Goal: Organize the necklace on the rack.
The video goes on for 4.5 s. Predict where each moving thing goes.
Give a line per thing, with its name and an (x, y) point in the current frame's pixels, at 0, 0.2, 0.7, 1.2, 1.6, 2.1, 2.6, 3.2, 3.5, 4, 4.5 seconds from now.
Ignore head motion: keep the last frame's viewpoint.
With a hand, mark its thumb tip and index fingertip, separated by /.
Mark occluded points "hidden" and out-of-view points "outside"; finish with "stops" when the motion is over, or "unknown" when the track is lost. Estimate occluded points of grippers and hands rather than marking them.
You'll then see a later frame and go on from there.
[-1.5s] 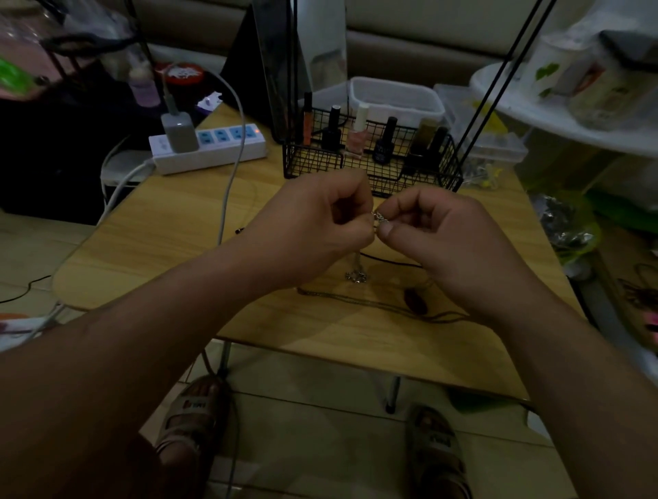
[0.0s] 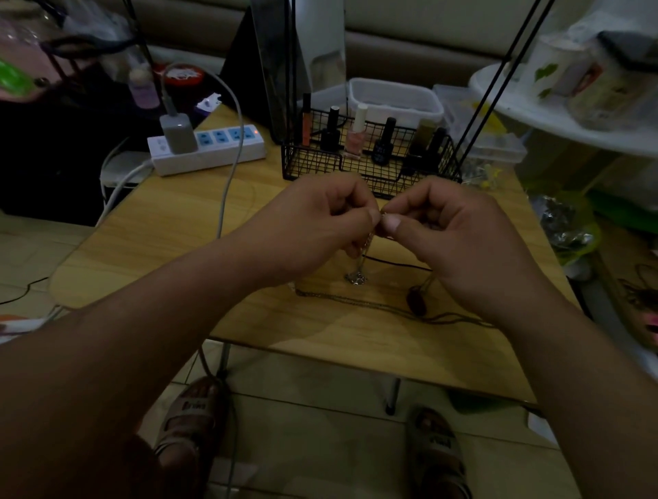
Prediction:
silver chain necklace with dark red oval pendant: (369, 245) (367, 252) (364, 250) (366, 241) (367, 245) (364, 257) (366, 255) (371, 245) (369, 239) (378, 231) (388, 224)
left hand: (373, 218)/(370, 226) (375, 229)/(370, 229) (371, 224)/(371, 224) (363, 215)/(365, 222) (372, 214)/(371, 225) (367, 238)/(359, 228) (366, 242)/(374, 213) (363, 237)/(373, 229) (364, 221)/(366, 228) stops
right hand: (386, 221)/(388, 216) (384, 231)/(389, 226) (377, 228)/(387, 226) (375, 220)/(376, 213) (378, 217)/(379, 217) (370, 239)/(376, 236) (378, 232)/(376, 225) (393, 212)/(384, 226) (392, 213)/(388, 218) (388, 227)/(376, 230) (399, 208)/(395, 219)

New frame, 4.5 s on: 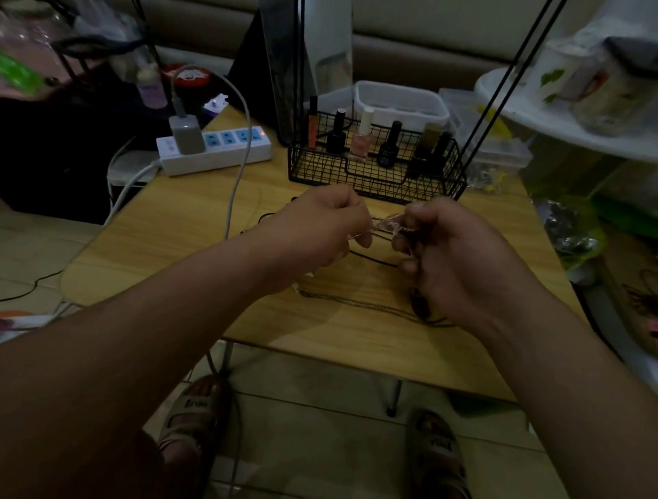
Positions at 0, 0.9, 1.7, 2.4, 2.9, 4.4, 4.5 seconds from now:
silver chain necklace with dark red oval pendant: (393, 227) (389, 231) (397, 220) (405, 212) (404, 193) (412, 166) (417, 173)
left hand: (364, 224)/(367, 227) (360, 209)/(359, 219) (369, 208)/(372, 222) (393, 215)/(385, 228) (378, 188)/(369, 197) (364, 176)/(343, 190) (377, 177)/(380, 200)
right hand: (404, 211)/(401, 222) (447, 195)/(453, 178) (522, 141)/(477, 158) (520, 173)/(525, 184) (511, 161)/(485, 128) (528, 118)/(412, 201) (542, 113)/(436, 205)

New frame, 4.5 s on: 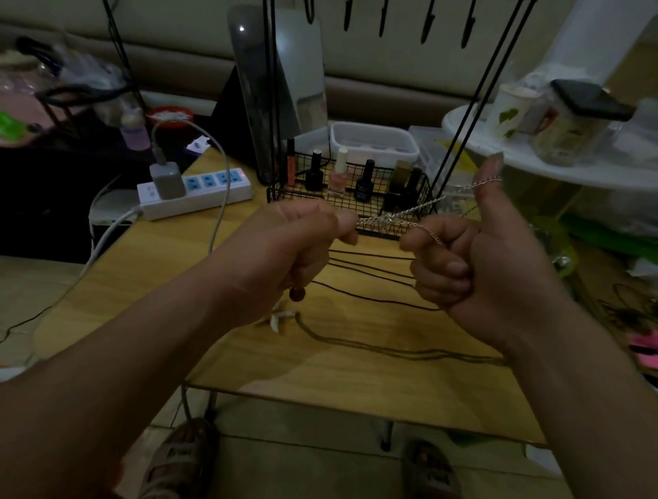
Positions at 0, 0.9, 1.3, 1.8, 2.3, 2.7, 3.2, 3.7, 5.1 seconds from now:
silver chain necklace with dark red oval pendant: (383, 219) (358, 265) (364, 267) (367, 243) (372, 249) (368, 250) (362, 271) (358, 251) (349, 270)
left hand: (347, 224)/(350, 246) (367, 250)/(368, 263) (361, 240)/(365, 264) (348, 231)/(348, 253) (348, 248)/(352, 259) (368, 265)/(365, 251) (352, 248)/(358, 248) (343, 238)/(349, 249) (346, 254)/(348, 254)
right hand: (490, 162)/(403, 247) (403, 233)/(377, 226) (376, 244)/(358, 235) (393, 243)/(393, 249) (383, 242)/(385, 257) (381, 238)/(374, 250) (379, 243)/(374, 259) (366, 256)/(367, 257) (359, 259)/(364, 263)

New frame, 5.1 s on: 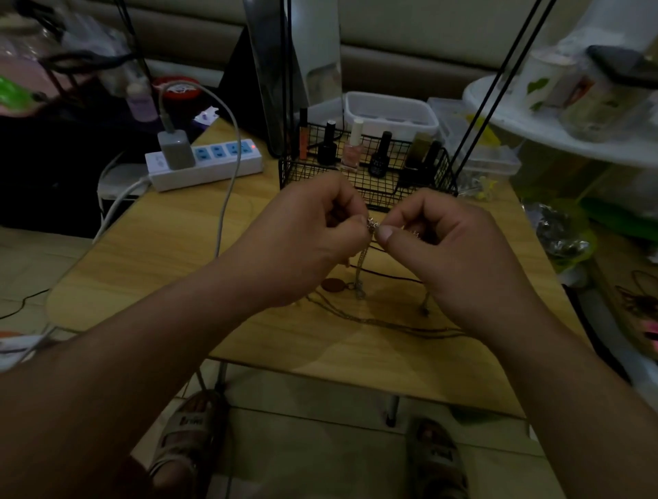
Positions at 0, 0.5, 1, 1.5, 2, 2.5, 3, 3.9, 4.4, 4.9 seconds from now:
silver chain necklace with dark red oval pendant: (367, 243) (368, 246) (369, 251) (369, 252) (376, 254) (400, 258) (388, 261) (373, 259) (386, 248) (378, 249)
left hand: (364, 227)/(366, 227) (359, 215)/(363, 199) (362, 224)/(373, 213) (368, 235)/(378, 228) (376, 228)/(378, 232) (398, 221)/(400, 232) (382, 226)/(387, 240) (365, 227)/(367, 237) (371, 222)/(377, 220) (373, 228)/(373, 224)
right hand: (378, 232)/(383, 236) (392, 224)/(380, 220) (383, 230)/(385, 237) (380, 228)/(383, 236) (386, 231)/(392, 236) (406, 225)/(414, 229) (392, 230)/(394, 232) (374, 228)/(373, 242) (392, 222)/(386, 241) (388, 216)/(381, 231)

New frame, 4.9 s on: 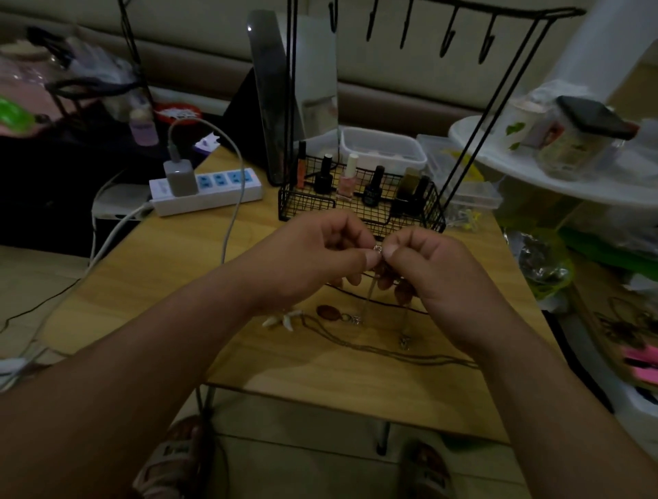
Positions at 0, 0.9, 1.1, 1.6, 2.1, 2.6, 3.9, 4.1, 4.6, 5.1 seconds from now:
silver chain necklace with dark red oval pendant: (374, 278) (368, 278) (374, 278) (367, 275) (375, 272) (373, 268) (361, 262) (363, 267) (381, 262) (376, 262)
left hand: (370, 259)/(369, 254) (367, 260)/(368, 257) (374, 261)/(369, 256) (364, 250)/(368, 254) (375, 255)/(376, 252) (360, 240)/(361, 242) (353, 209)/(368, 238) (360, 211)/(359, 238) (373, 253)/(370, 246) (360, 239)/(362, 250)
right hand: (384, 247)/(377, 261) (383, 250)/(376, 260) (387, 246)/(377, 255) (384, 242)/(375, 254) (389, 239)/(376, 253) (392, 242)/(377, 252) (376, 250)/(370, 259) (365, 255)/(363, 260) (384, 243)/(384, 251) (393, 236)/(387, 244)

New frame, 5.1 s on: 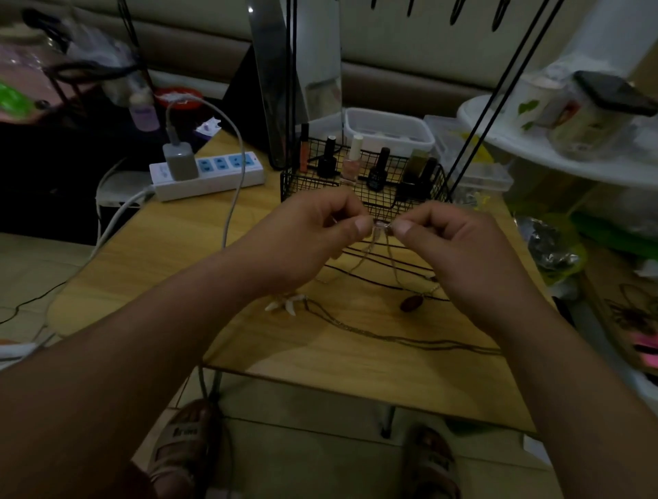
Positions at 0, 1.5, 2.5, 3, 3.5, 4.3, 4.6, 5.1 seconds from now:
silver chain necklace with dark red oval pendant: (380, 245) (380, 258) (378, 249) (378, 254) (367, 245) (370, 253) (372, 246) (375, 245)
left hand: (364, 222)/(366, 233) (369, 250)/(370, 251) (368, 233)/(367, 238) (371, 251)/(368, 252) (359, 228)/(359, 238) (362, 248)/(356, 244) (353, 238)/(349, 232) (366, 236)/(366, 235)
right hand: (398, 218)/(392, 227) (386, 228)/(391, 225) (385, 226)/(386, 240) (384, 236)/(383, 250) (368, 240)/(364, 247) (375, 245)/(378, 253) (385, 246)/(389, 257) (399, 228)/(395, 248)

